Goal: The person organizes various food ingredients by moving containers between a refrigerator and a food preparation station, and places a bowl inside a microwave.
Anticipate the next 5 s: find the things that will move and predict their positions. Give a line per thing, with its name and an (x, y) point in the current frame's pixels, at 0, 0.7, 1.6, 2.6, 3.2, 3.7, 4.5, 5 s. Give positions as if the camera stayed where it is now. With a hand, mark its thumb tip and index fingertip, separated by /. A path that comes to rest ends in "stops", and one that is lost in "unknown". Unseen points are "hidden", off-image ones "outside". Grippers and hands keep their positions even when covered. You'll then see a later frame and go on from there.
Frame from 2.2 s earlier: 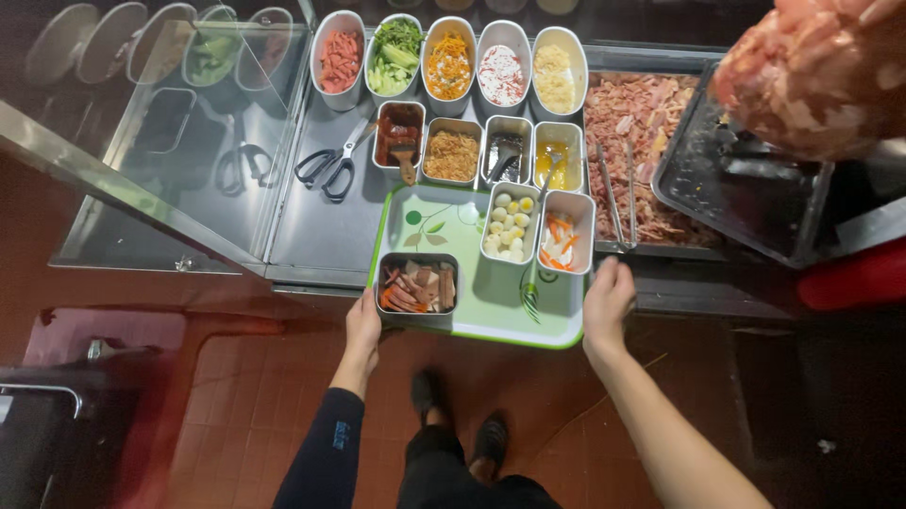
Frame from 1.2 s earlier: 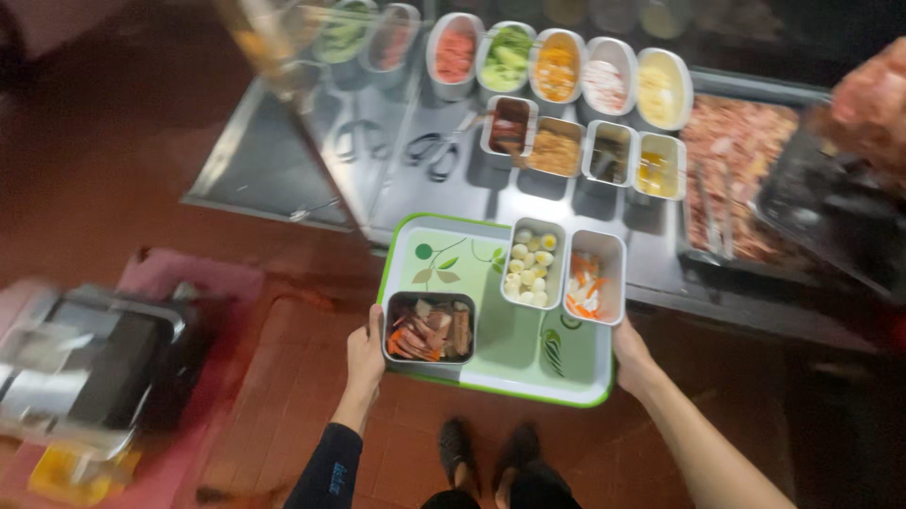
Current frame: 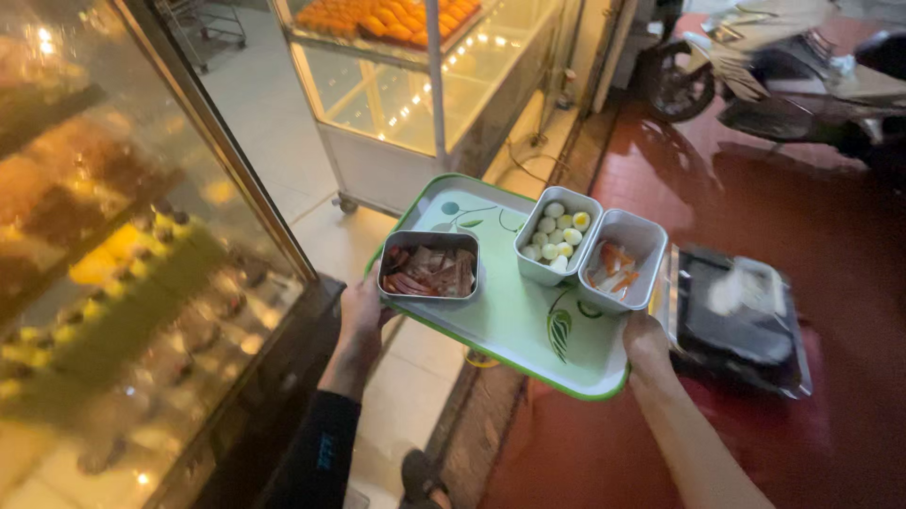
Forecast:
green-rimmed tray with food tubs: (507, 287) (377, 141) (221, 74) outside outside outside outside outside
metal container of sliced meat: (429, 269) (308, 109) (147, 14) outside outside outside outside outside
left hand: (377, 260)/(396, 265) (330, 147)/(336, 145) (141, 47)/(130, 53) outside outside outside outside outside
right hand: (636, 294)/(615, 306) (449, 144)/(435, 150) (280, 19)/(272, 41) outside outside outside outside outside

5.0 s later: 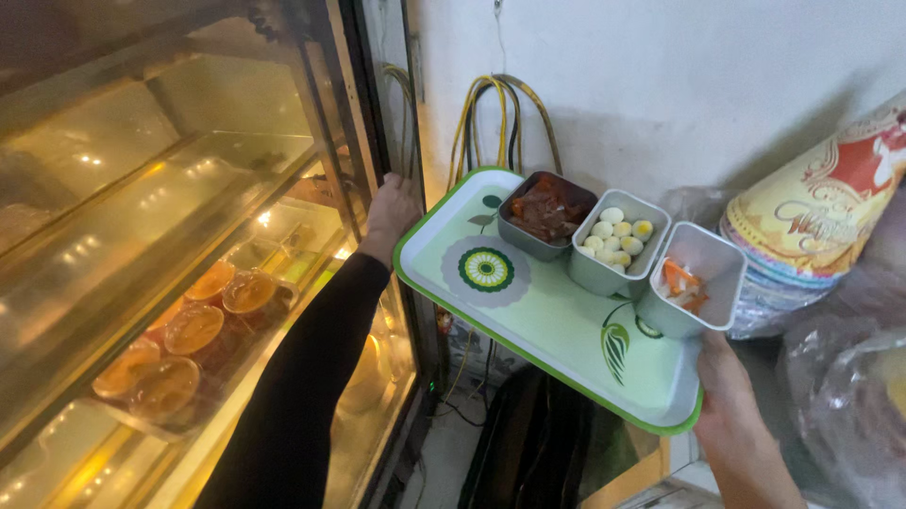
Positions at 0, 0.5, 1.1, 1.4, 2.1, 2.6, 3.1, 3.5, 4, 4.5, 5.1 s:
green-rimmed tray with food tubs: (552, 297) (587, 262) (443, 217) (279, 194) (127, 146) (48, 199) (48, 199) (48, 199) hidden hidden hidden
metal container of sliced meat: (546, 213) (566, 173) (374, 138) (251, 137) (122, 106) (67, 123) hidden hidden hidden hidden hidden
sliding glass refrigerator door: (212, 254) (96, 305) outside outside outside outside (82, 302) (215, 333) (386, 441) hidden hidden
left hand: (405, 212)/(403, 203) (344, 258)/(339, 256) (232, 339)/(197, 316) (196, 334)/(138, 316) (186, 322)/(115, 290) (240, 300)/(191, 245) (329, 253)/(323, 189) (404, 246)/(412, 191) (645, 371)/(628, 322) unknown
right hand: (705, 315)/(674, 309) (665, 238)/(644, 234) (482, 210)/(449, 212) (391, 203)/(356, 207) (273, 153)/(275, 188) (303, 186)/(302, 210) (426, 273)/(417, 287) (514, 327)/(500, 341) (724, 462)/(668, 451) unknown

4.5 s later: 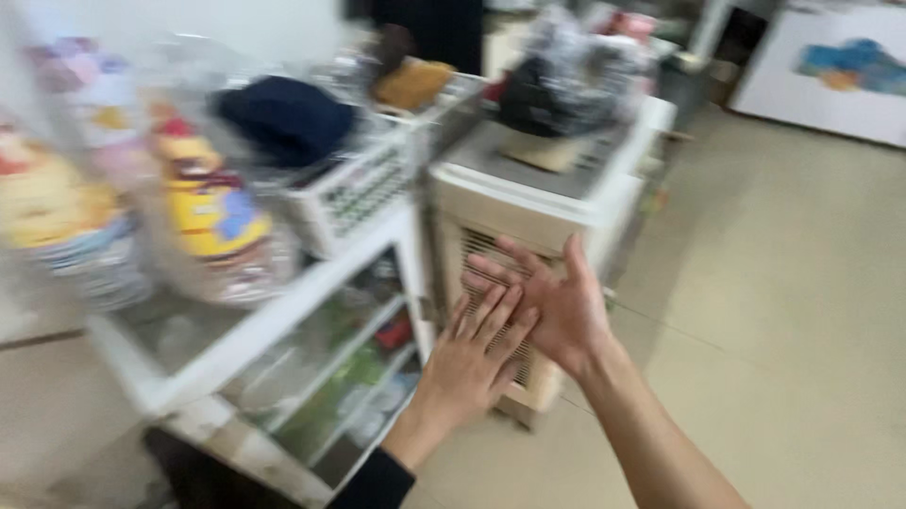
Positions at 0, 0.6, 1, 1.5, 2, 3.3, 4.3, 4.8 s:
white tray of mini pizzas: hidden hidden (521, 107) (521, 107) (521, 107) (387, 113) (429, 93) (416, 119)
left hand: (522, 369)/(527, 309) (776, 294)/(774, 275) (871, 198)/(870, 184) (699, 99)/(691, 96) (598, 86)/(584, 85) (410, 175)/(401, 179) (442, 148)/(432, 153) (439, 164)/(433, 168)
right hand: (579, 242)/(495, 248) outside outside (811, 63)/(785, 79) (647, 44)/(637, 58) (448, 106)/(446, 117) (457, 102)/(449, 115) (463, 98)/(458, 112)

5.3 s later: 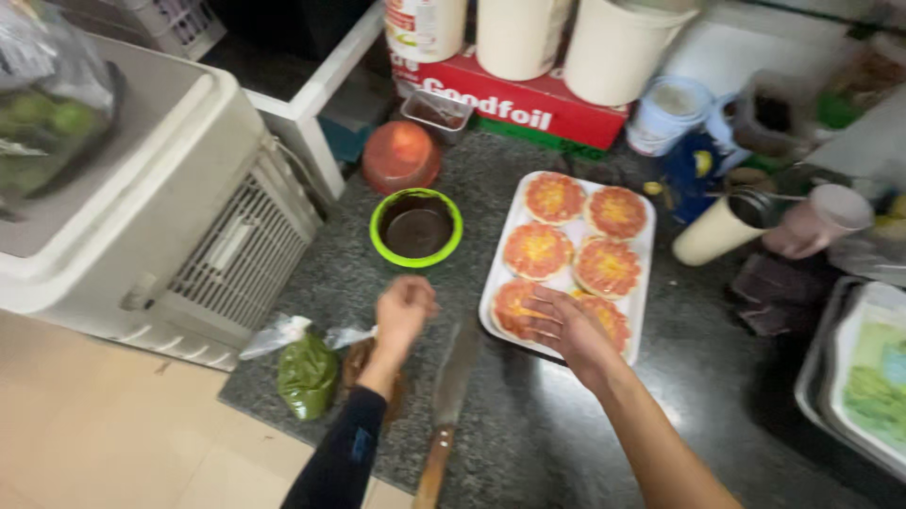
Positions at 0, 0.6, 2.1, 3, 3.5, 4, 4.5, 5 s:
green bowl with chocolate: (416, 228) (353, 258) hidden hidden hidden hidden hidden hidden
left hand: (423, 289)/(430, 287) (348, 278)/(353, 287) unknown
right hand: (553, 295)/(533, 292) (500, 295)/(480, 296) unknown

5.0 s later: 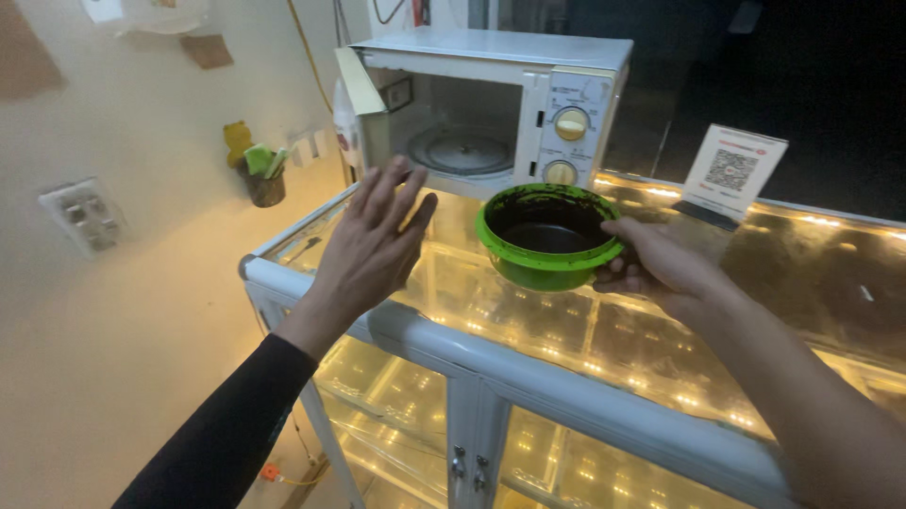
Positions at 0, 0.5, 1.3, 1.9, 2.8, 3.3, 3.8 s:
green bowl with chocolate: (549, 236) (448, 136) (438, 104) (393, 80) hidden hidden hidden
white microwave door: (362, 106) (290, 154) (290, 154) (324, 131) (416, 116) (416, 117) (422, 111)
microwave timer knob: (559, 174) (559, 174) (559, 174) (559, 174) (559, 174) (557, 168) (581, 170)
left hand: (421, 238)/(427, 197) (392, 210)/(393, 185) (430, 207)/(433, 196) (298, 82)/(279, 58) (512, 152)/(513, 46) (518, 146)/(516, 44) (531, 114)/(532, 25)
right hand: (610, 223)/(606, 248) (499, 151)/(494, 167) (506, 131)/(499, 153) (524, 175)/(522, 201) (554, 136)/(575, 171) (562, 159)/(555, 202) (606, 168)/(612, 180)

